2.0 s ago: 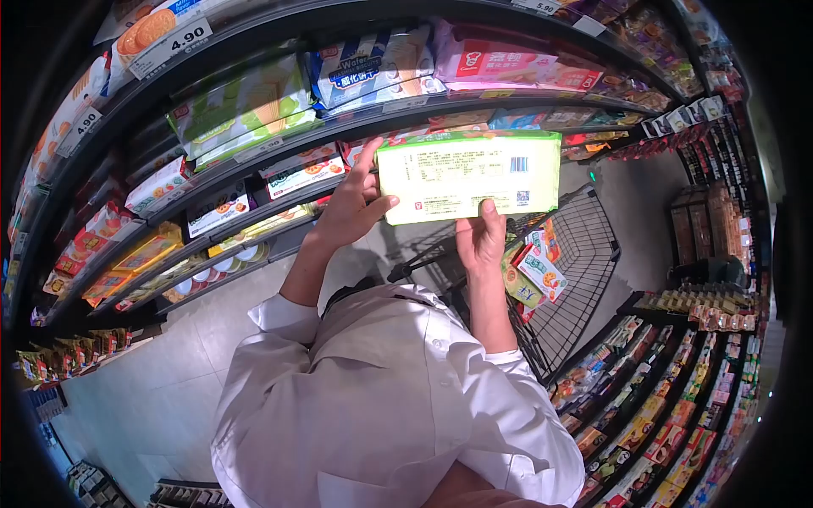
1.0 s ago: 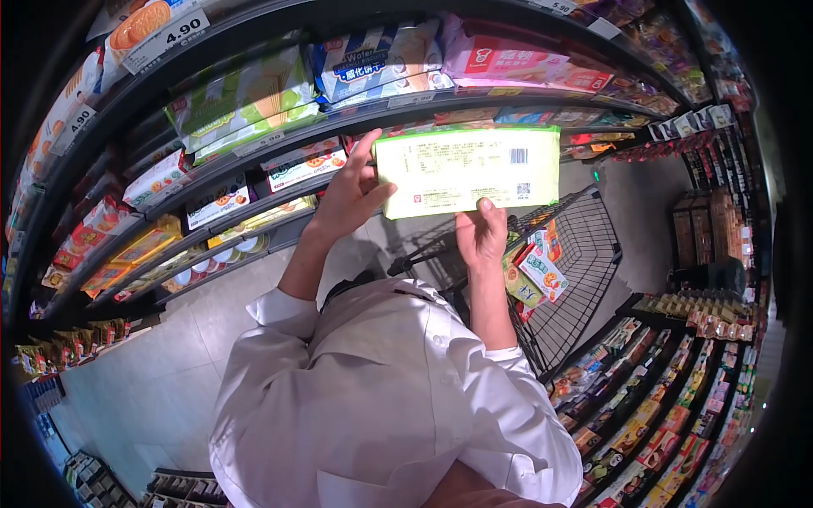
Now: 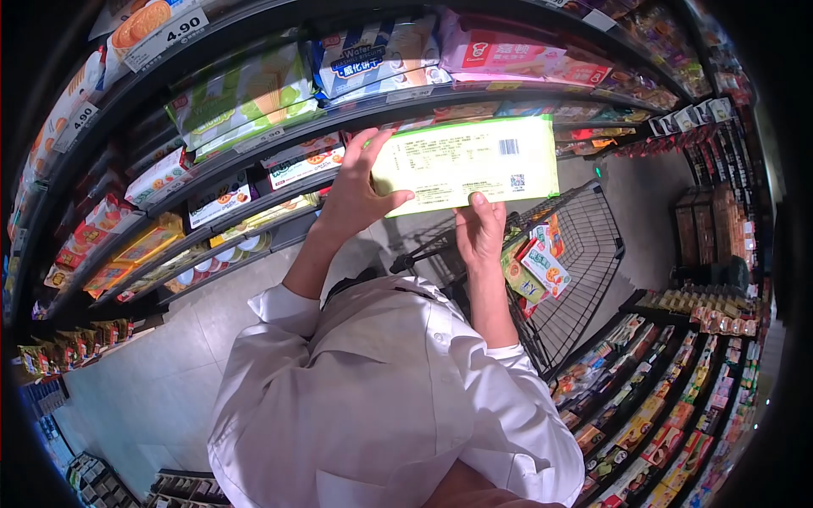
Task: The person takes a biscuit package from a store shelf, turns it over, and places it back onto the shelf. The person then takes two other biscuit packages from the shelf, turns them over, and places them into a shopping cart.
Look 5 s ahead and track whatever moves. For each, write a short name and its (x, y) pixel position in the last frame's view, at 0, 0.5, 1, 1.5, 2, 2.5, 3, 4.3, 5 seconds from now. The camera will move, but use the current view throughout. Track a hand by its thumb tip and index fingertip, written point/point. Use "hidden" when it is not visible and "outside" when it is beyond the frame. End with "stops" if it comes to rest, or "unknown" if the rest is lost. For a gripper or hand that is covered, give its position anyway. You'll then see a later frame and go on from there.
left hand: (408, 195)/(389, 130) (409, 191)/(394, 139) (402, 184)/(396, 146) (400, 185)/(395, 151) (399, 186)/(393, 150) (385, 189)/(378, 152) (381, 192)/(375, 153) (395, 185)/(391, 149) (398, 184)/(390, 144)
right hand: (478, 194)/(481, 171) (485, 193)/(483, 170) (482, 192)/(482, 170) (480, 199)/(478, 175) (474, 202)/(478, 176) (467, 204)/(470, 177) (463, 212)/(468, 180) (471, 201)/(472, 174) (471, 194)/(468, 163)

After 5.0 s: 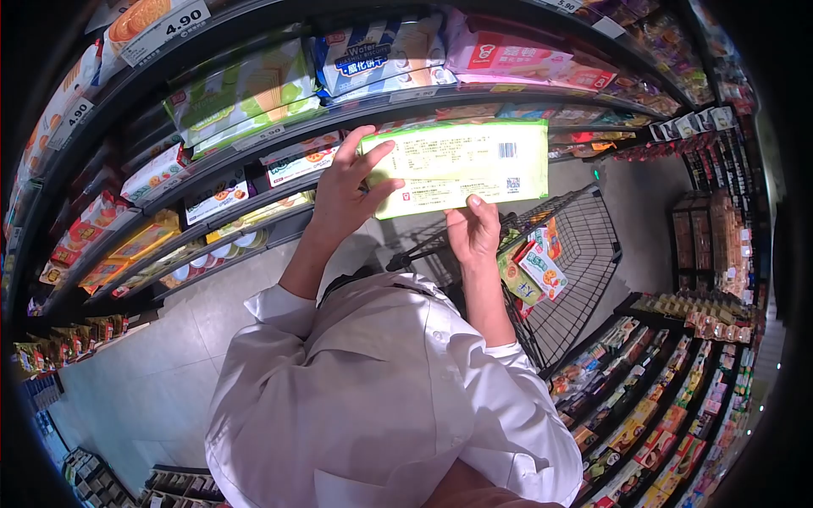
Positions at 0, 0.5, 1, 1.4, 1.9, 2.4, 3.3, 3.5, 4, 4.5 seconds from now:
green wafer biscuit package: (456, 166) (459, 167) (463, 168) (466, 170) (466, 172) (465, 176) (484, 182) (465, 229) (388, 237) (419, 223)
left hand: (401, 187)/(394, 146) (407, 198)/(399, 147) (407, 199)/(399, 147) (406, 200)/(398, 148) (405, 200)/(398, 149) (410, 202)/(404, 151) (404, 202)/(392, 175) (361, 174)/(413, 189) (369, 223)/(386, 201) (398, 212)/(405, 192)
right hand: (474, 198)/(471, 167) (475, 200)/(476, 166) (478, 205)/(482, 168) (478, 208)/(483, 172) (477, 210)/(484, 175) (480, 210)/(484, 173) (478, 213)/(497, 187) (460, 236)/(467, 208) (429, 253)/(418, 220) (460, 204)/(459, 192)

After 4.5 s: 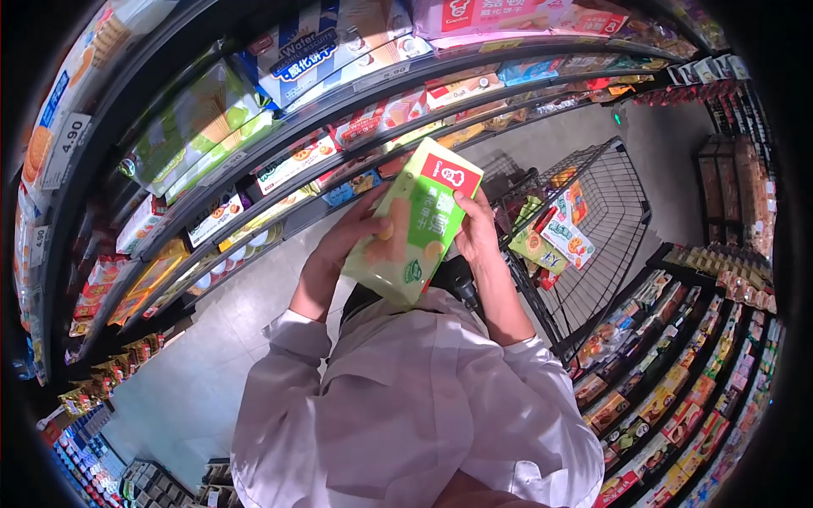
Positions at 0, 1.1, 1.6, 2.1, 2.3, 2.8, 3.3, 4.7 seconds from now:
green wafer biscuit package: (414, 222) (457, 132) (485, 142) (641, 171) (659, 203) (619, 198) (660, 177) (660, 177)
black wire shopping cart: (570, 243) (575, 216) (583, 219) (598, 235) (603, 241) (598, 231) (602, 223) (638, 200)
left hand: (383, 222)/(393, 190) (381, 160)/(384, 160) (391, 160)/(398, 163) (555, 136)/(545, 127) (611, 180)/(609, 170) (573, 185)/(563, 171) (582, 196)/(573, 178) (546, 212)/(554, 188)
right hand: (459, 192)/(459, 176) (478, 227)/(483, 211) (481, 223)/(485, 216) (484, 224)/(487, 219) (483, 223)/(480, 221) (468, 224)/(448, 205) (501, 237)/(476, 223) (550, 160)/(549, 164)

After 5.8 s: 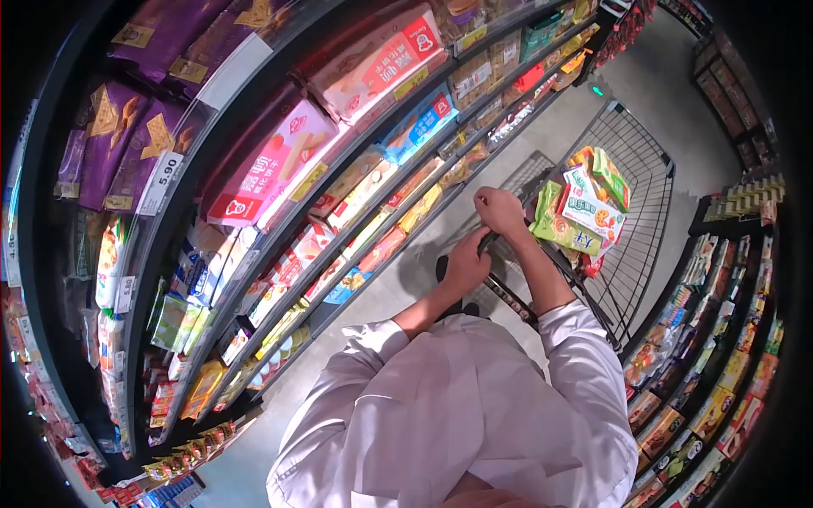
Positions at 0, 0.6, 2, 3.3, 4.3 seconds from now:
blue wafer biscuit package: (419, 126) (429, 126) (454, 145) (433, 145) (445, 143)
black wire shopping cart: (589, 218) (584, 200) (616, 176) stops
left hand: (483, 253)/(486, 229) (406, 152)/(396, 134) (438, 167)/(431, 148) (448, 146)/(437, 134) (401, 149)/(394, 140)
right hand: (480, 199)/(479, 199) (496, 195)/(497, 193) (495, 168)/(489, 151) (544, 119)/(501, 112) (517, 126)/(500, 118)

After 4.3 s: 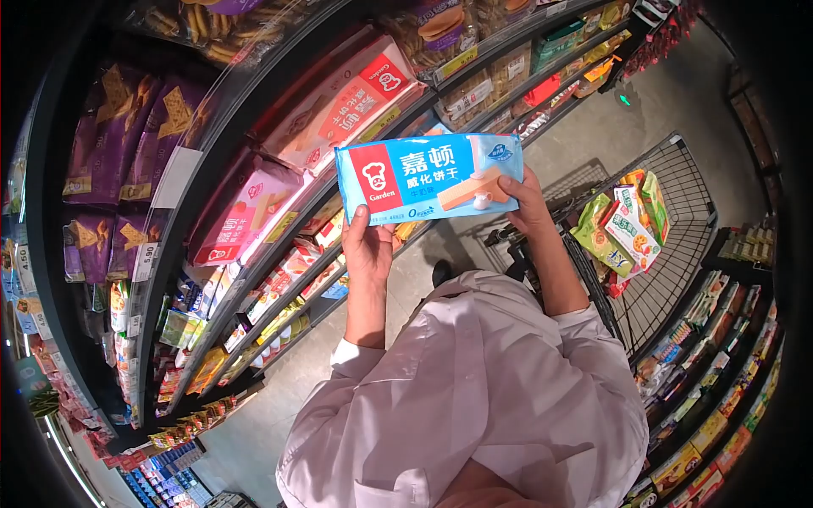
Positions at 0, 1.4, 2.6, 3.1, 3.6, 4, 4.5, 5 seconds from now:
blue wafer biscuit package: (431, 177) (442, 182) (442, 184) (446, 195) (456, 184) (443, 161) (468, 201) (413, 166)
left hand: (362, 207)/(361, 188) (369, 220)/(372, 185) (373, 220)/(372, 188) (346, 202)/(369, 180) (387, 223)/(370, 173) (400, 220)/(372, 185) (422, 214)/(438, 189) (408, 206)/(404, 181)
right hand: (504, 176)/(491, 157) (515, 184)/(504, 162) (510, 191)/(505, 164) (509, 201)/(512, 172) (533, 165)/(523, 146) (506, 186)/(479, 152) (506, 194)/(478, 153) (532, 171)/(502, 131)

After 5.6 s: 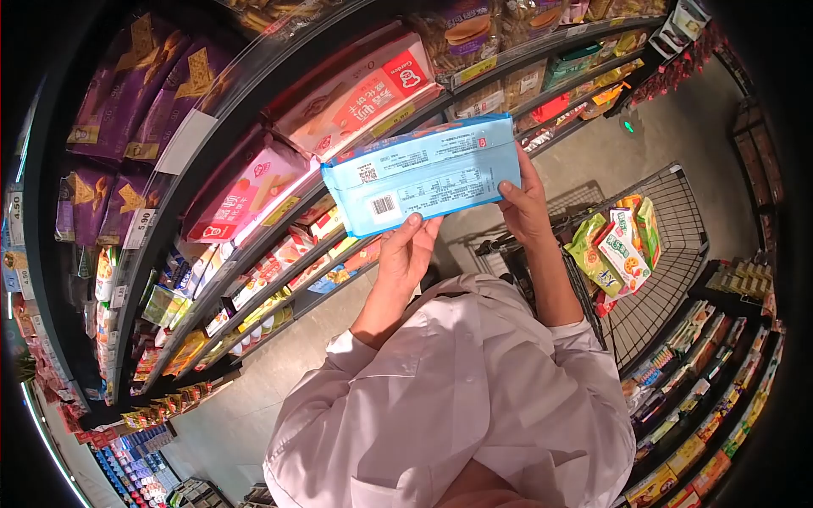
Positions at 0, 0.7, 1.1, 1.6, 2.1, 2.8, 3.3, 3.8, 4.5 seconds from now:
blue wafer biscuit package: (423, 174) (426, 179) (422, 180) (423, 200) (468, 166) (471, 158) (493, 161) (433, 226) (494, 163)
left hand: (419, 217)/(409, 189) (420, 223)/(415, 193) (417, 226)/(410, 193) (394, 173)/(403, 152) (404, 192)/(407, 177) (401, 186)/(399, 164) (413, 195)/(421, 193) (373, 233)/(402, 224) (455, 233)/(439, 187)
right hand: (501, 183)/(507, 143) (505, 194)/(511, 151) (500, 196)/(509, 151) (476, 212)/(446, 190) (495, 179)/(487, 167) (483, 188)/(483, 167) (491, 198)/(502, 173) (466, 237)/(448, 219) (511, 196)/(511, 162)

